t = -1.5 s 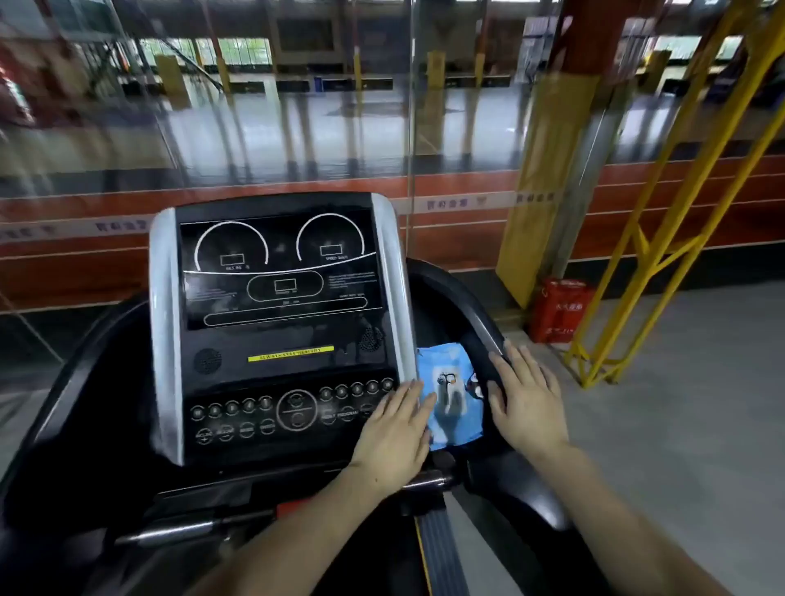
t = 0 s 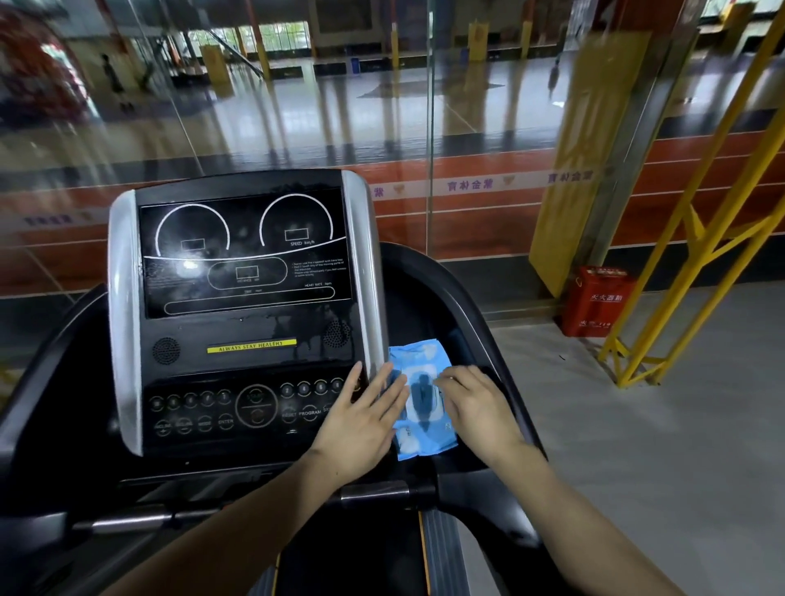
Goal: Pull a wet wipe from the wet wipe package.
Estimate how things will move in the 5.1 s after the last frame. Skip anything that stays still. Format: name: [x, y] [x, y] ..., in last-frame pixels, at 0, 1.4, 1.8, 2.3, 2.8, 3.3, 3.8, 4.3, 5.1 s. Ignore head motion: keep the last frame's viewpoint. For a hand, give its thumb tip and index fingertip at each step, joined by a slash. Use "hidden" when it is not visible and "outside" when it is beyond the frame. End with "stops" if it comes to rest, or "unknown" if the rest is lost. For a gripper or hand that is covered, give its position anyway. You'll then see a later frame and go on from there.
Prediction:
right hand: [452, 396]/[442, 382] [428, 396]/[427, 391] [436, 389]/[431, 397] [424, 389]/[428, 386] [422, 401]/[431, 405] [428, 393]/[432, 401] [450, 360]/[453, 372] [438, 399]/[433, 406] [441, 405]/[418, 378]

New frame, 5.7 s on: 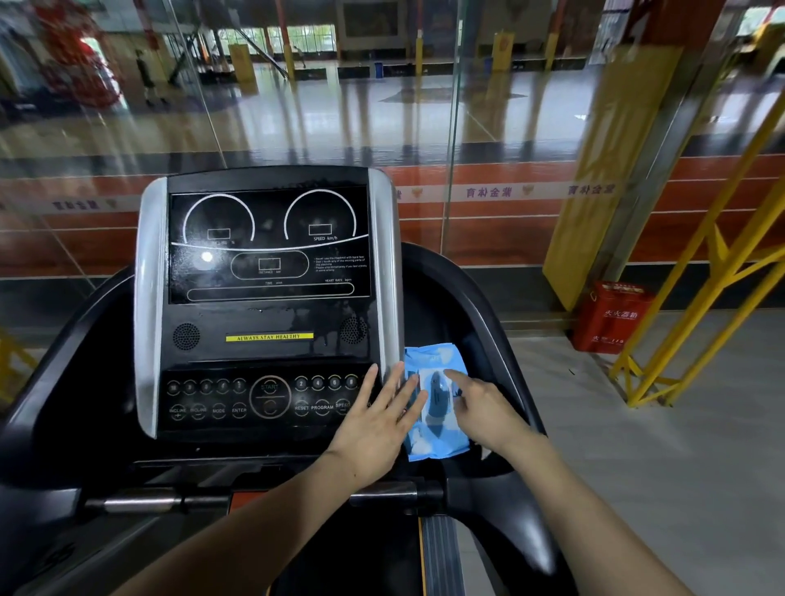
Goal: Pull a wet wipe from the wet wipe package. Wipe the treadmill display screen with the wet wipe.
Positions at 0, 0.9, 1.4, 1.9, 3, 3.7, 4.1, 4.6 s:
white wet wipe: hidden [474, 359] [393, 329] [306, 313] [173, 280] [186, 230] [190, 216] [212, 211]
left hand: [400, 430]/[421, 383] [426, 356]/[432, 348] [385, 310]/[379, 313] [291, 279]/[289, 285] [165, 268]/[160, 262] [151, 224]/[157, 219] [156, 237]/[155, 207] [147, 243]/[152, 206]
right hand: [463, 397]/[444, 369] [491, 344]/[492, 330] [408, 301]/[408, 274] [320, 280]/[336, 288] [186, 260]/[178, 263] [189, 214]/[186, 217] [173, 239]/[182, 203] [191, 231]/[211, 200]

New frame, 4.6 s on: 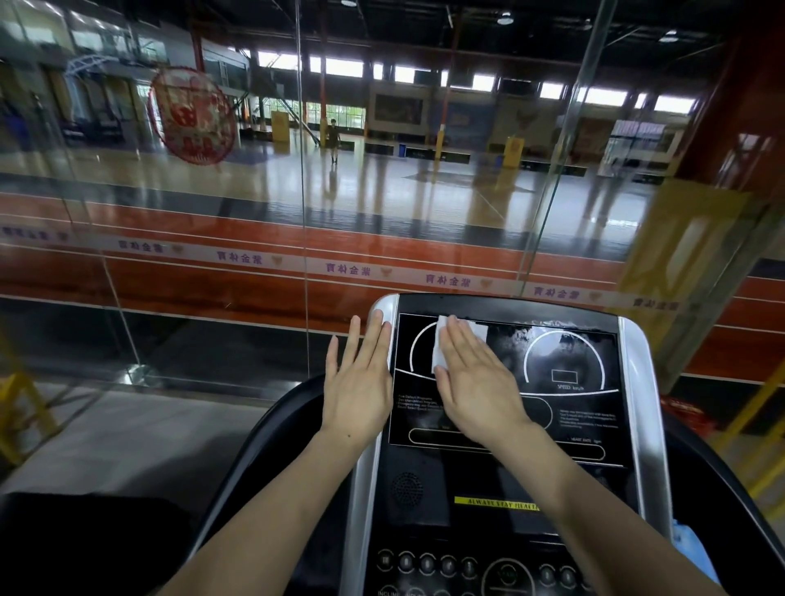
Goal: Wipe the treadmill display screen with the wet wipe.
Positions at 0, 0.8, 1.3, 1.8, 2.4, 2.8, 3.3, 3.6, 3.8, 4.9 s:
white wet wipe: [459, 342] [435, 340] [508, 344] [475, 342] [502, 345] [525, 351] [539, 349] [596, 363] [503, 363] [436, 362]
left hand: [381, 369]/[383, 323] [383, 368]/[381, 324] [388, 367]/[383, 324] [394, 366]/[385, 325] [417, 358]/[404, 315] [420, 362]/[409, 320] [415, 359]/[401, 320] [403, 360]/[392, 322] [401, 360]/[394, 323] [370, 370]/[379, 326]
right hand: [439, 364]/[448, 325] [418, 354]/[419, 332] [485, 364]/[497, 336] [441, 369]/[462, 329] [475, 369]/[496, 331] [489, 369]/[517, 337] [499, 363]/[529, 334] [565, 374]/[594, 351] [473, 383]/[494, 351] [422, 397]/[430, 353]

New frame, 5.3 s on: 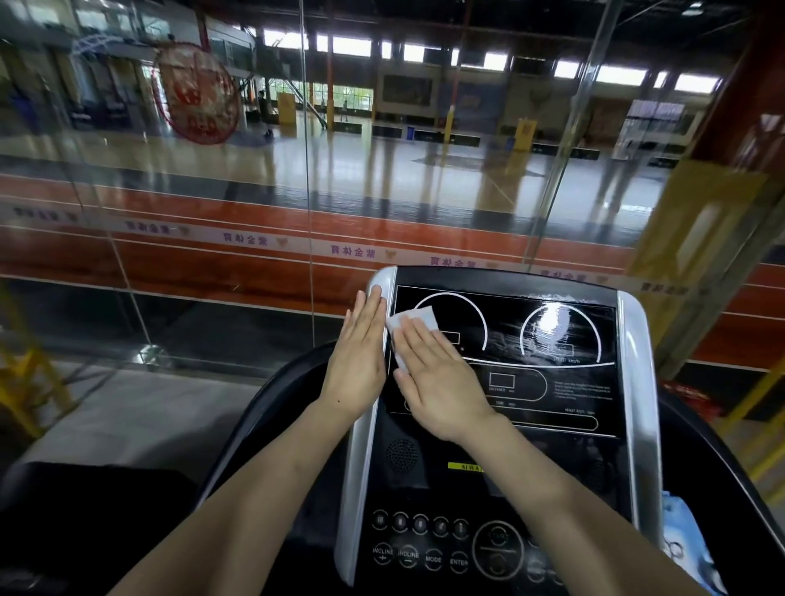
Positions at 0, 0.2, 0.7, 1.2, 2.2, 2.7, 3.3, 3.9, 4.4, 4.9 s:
white wet wipe: [413, 332] [434, 340] [539, 347] [565, 350] [535, 356] [596, 388] [592, 390] [473, 375] [435, 377] [412, 378]
left hand: [375, 338]/[378, 297] [369, 343]/[378, 296] [380, 341]/[381, 296] [400, 334]/[381, 295] [407, 348]/[406, 309] [406, 347]/[404, 310] [397, 348]/[394, 309] [369, 359]/[371, 316] stops
right hand: [401, 367]/[402, 328] [426, 375]/[427, 333] [516, 372]/[530, 335] [535, 372]/[559, 340] [515, 380]/[533, 342] [562, 407]/[594, 378] [552, 410]/[592, 382] [438, 407]/[465, 364] [407, 416]/[427, 369] [404, 423]/[404, 376]

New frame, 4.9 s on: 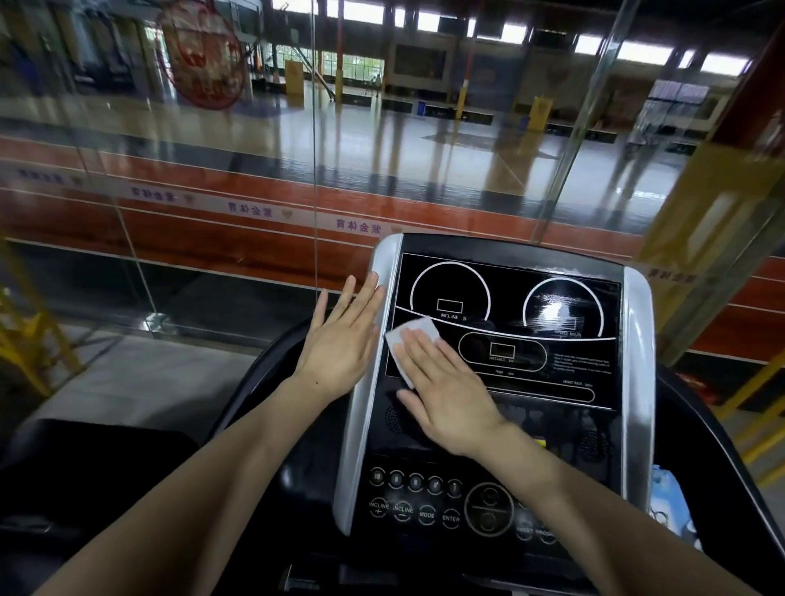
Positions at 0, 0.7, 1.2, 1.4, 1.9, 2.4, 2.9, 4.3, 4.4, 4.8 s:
white wet wipe: [413, 344] [459, 347] [492, 381] [424, 370] [503, 387] [595, 403] [593, 396] [590, 302] [586, 296] [558, 376]
left hand: [372, 323]/[377, 285] [367, 325]/[377, 282] [364, 332]/[376, 281] [367, 338]/[380, 285] [419, 353]/[430, 313] [460, 368]/[473, 329] [481, 366]/[491, 327] [477, 340]/[485, 302] [472, 338]/[480, 301] [462, 345]/[470, 308]
right hand: [403, 387]/[405, 342] [447, 383]/[452, 342] [470, 414]/[483, 371] [402, 408]/[413, 363] [477, 415]/[488, 379] [555, 420]/[578, 389] [558, 411]/[589, 379] [552, 321]/[572, 289] [546, 315]/[569, 282] [527, 405]/[546, 365]

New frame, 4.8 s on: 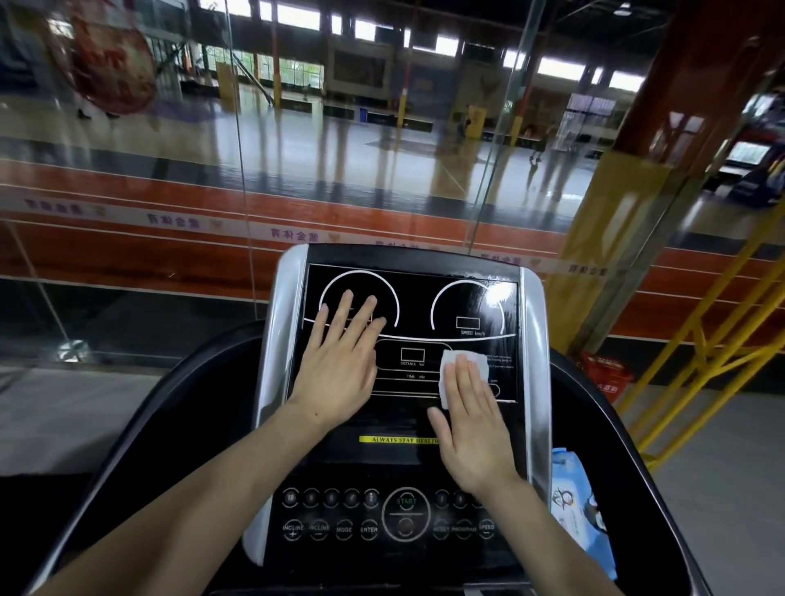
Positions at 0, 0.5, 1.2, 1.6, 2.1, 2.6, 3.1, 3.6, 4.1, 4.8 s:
white wet wipe: [464, 376] [440, 341] [406, 354] [421, 296] [400, 290] [391, 288] [371, 287] [361, 286] [329, 284] [337, 387]
left hand: [371, 354]/[378, 317] [354, 354]/[361, 316] [314, 358]/[320, 321] [300, 344]/[294, 303] [294, 343]/[290, 305] [292, 347]/[288, 307] [279, 351]/[280, 305] [277, 357]/[279, 309] [266, 347]/[271, 304] [268, 354]/[273, 307]
right hand: [436, 407]/[453, 366] [423, 382]/[429, 334] [413, 399]/[400, 350] [409, 335]/[408, 290] [388, 328]/[392, 283] [380, 326]/[385, 277] [363, 325]/[367, 276] [352, 325]/[355, 278] [320, 322]/[323, 276] [345, 411]/[326, 385]

